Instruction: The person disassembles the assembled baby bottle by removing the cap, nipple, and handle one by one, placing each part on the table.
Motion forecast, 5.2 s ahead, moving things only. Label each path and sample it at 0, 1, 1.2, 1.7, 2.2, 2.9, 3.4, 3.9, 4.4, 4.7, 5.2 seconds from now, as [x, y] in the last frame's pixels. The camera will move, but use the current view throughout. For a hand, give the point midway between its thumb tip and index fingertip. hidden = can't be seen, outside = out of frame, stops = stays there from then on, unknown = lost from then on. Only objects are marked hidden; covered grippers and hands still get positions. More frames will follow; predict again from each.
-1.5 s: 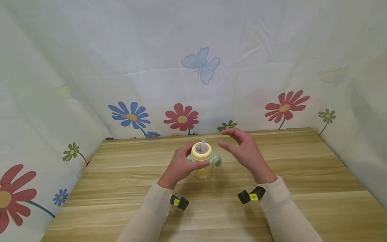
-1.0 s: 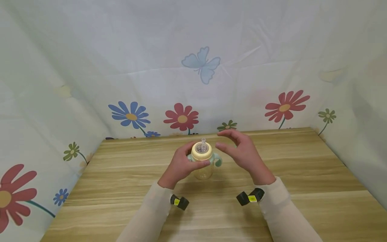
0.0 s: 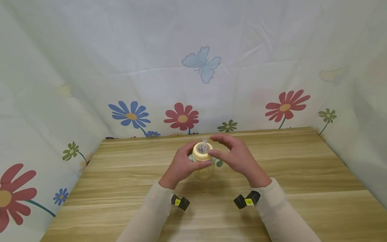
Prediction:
right hand: [204, 145] [201, 148] [201, 149] [199, 150] [199, 152] [199, 153] [201, 151] [203, 149] unknown

